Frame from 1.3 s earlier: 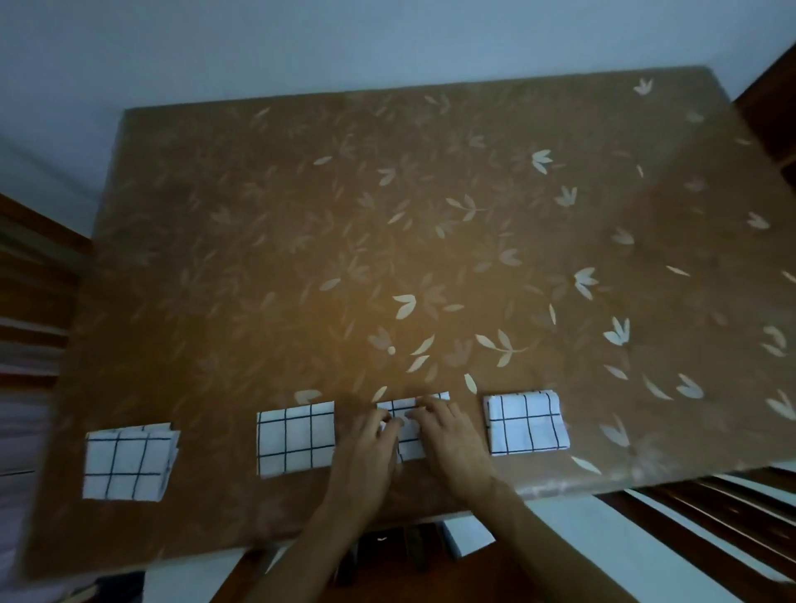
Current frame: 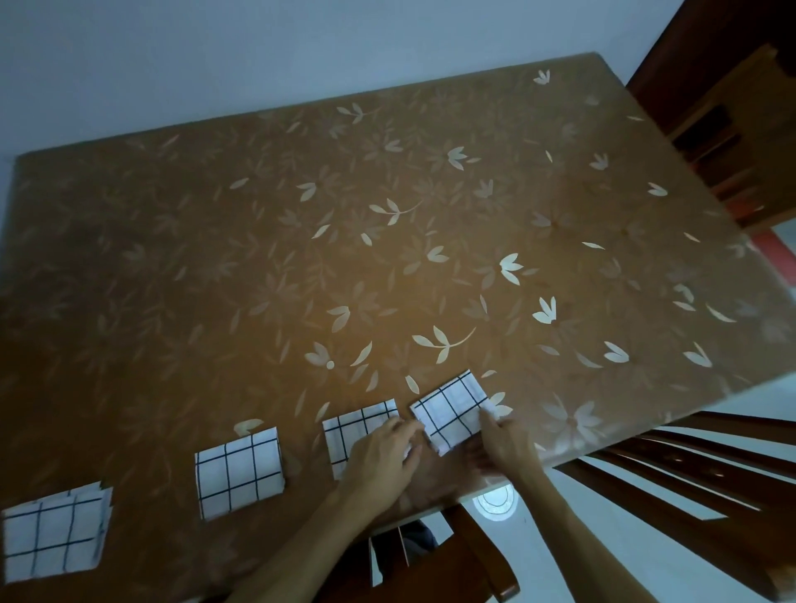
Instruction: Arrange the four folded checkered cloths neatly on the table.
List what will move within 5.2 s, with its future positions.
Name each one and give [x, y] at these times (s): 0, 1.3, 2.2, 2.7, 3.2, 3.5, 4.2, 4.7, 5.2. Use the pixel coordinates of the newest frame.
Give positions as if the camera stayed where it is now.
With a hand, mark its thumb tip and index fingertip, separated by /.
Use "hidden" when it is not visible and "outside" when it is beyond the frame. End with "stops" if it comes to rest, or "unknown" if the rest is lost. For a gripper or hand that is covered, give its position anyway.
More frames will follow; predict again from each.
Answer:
folded white checkered cloth: [55, 533] [55, 533] [55, 533] [55, 533] [55, 533] [55, 533] [104, 538] [106, 540] [146, 512]
left hand: [420, 437]/[426, 414] [436, 445]/[449, 412] [290, 445]/[300, 422] [218, 485]/[223, 461] [221, 507]/[233, 469] [139, 516]/[143, 481] [67, 529]/[94, 469] [65, 564]/[54, 539] [128, 557]/[123, 520]
right hand: [482, 408]/[474, 445] [452, 422]/[454, 402] [356, 446]/[342, 422] [276, 482]/[276, 453] [270, 498]/[271, 453] [242, 508]/[234, 474] [157, 522]/[155, 499] [145, 517]/[158, 493] [149, 547]/[153, 508]

